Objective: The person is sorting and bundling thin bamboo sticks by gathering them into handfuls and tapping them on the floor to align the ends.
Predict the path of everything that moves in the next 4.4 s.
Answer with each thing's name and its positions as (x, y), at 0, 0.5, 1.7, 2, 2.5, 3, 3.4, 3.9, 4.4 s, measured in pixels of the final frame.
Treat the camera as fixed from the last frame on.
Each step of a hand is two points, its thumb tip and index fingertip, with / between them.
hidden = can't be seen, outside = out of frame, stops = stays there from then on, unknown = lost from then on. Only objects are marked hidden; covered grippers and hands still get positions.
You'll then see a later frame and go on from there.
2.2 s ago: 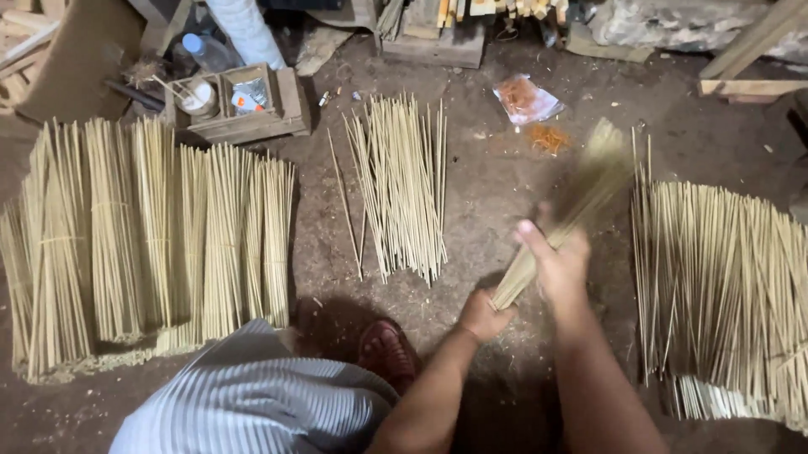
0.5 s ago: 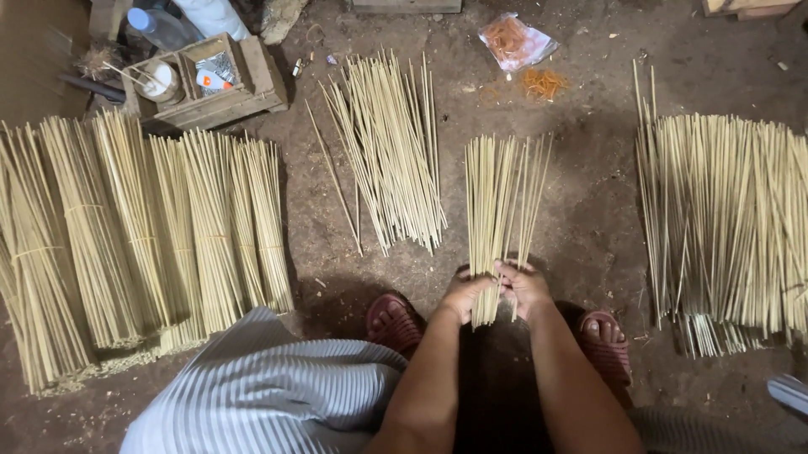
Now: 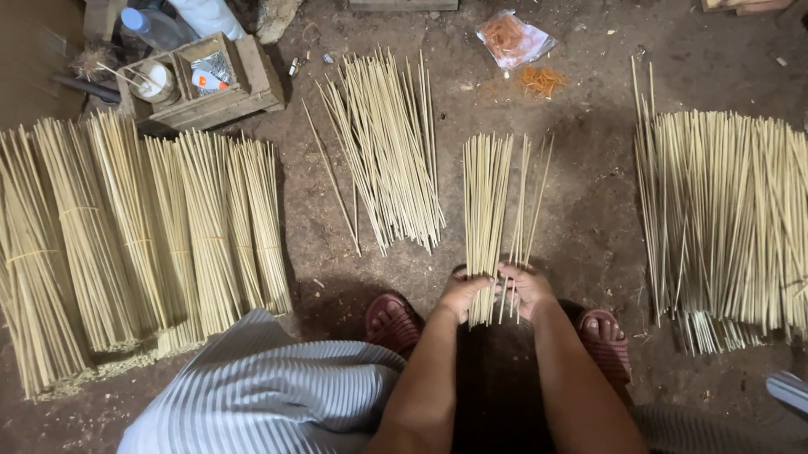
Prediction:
right hand: (497, 268)/(509, 274) (499, 264)/(504, 264) (496, 267)/(506, 256) stops

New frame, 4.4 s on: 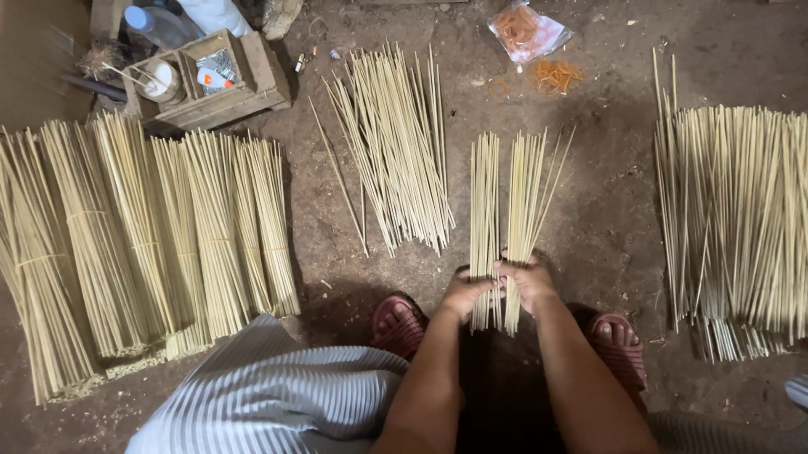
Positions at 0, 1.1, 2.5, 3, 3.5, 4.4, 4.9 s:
small handful of bamboo sticks: (506, 230) (514, 236) (507, 236) (598, 199) (703, 77) hidden hidden
large bunch of bamboo sticks: (395, 148) (395, 148) (395, 148) (395, 148) (395, 148) (393, 138) (424, 49)
left hand: (486, 283)/(478, 272) (482, 284)/(472, 272) (495, 286)/(484, 277) (547, 284)/(538, 278) (613, 233)/(609, 245) (390, 152)/(386, 158) (453, 150)/(413, 118)
right hand: (504, 265)/(517, 256) (522, 259)/(522, 262) (505, 268)/(515, 269) (591, 239)/(600, 240) (626, 177)/(636, 164) (397, 172)/(431, 166) (435, 180)/(448, 137)

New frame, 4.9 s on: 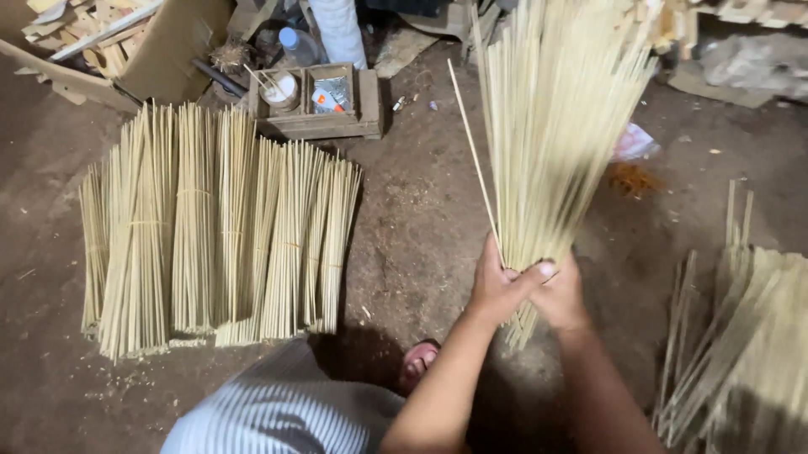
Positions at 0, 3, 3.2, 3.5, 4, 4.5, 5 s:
large bunch of bamboo sticks: (545, 164) hidden (385, 385) (365, 447) outside outside outside
orange rubber band: hidden (606, 207) (586, 227) (519, 299) outside outside (446, 438)
right hand: (508, 274)/(531, 237) (598, 202)/(597, 202) (602, 222)/(599, 216) (539, 318)/(548, 302) outside/(545, 402) outside/(545, 360) outside

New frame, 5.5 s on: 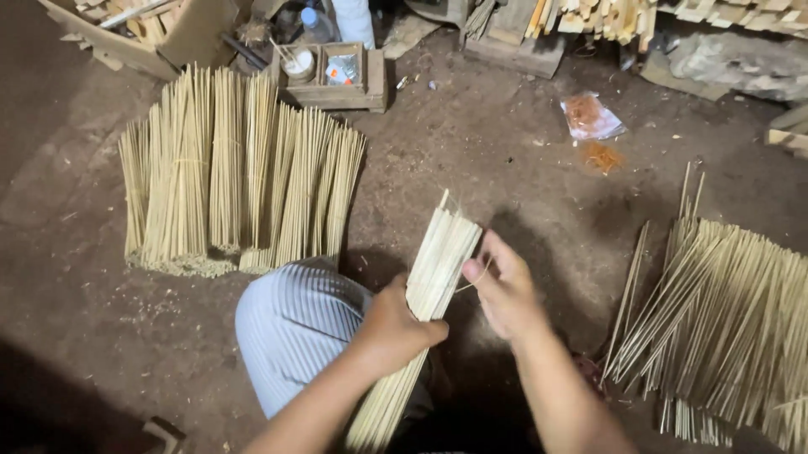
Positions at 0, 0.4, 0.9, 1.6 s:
large bunch of bamboo sticks: (414, 322) (474, 370) (458, 344) (481, 293)
orange rubber band: (472, 276) (522, 318) (522, 271) hidden
left hand: (448, 333)/(432, 291) (491, 398)/(479, 343) (482, 396)/(467, 338) (468, 362)/(464, 346)
right hand: (468, 263)/(477, 230) (500, 260)/(465, 289) (564, 247)/(539, 206) (471, 270)/(465, 257)

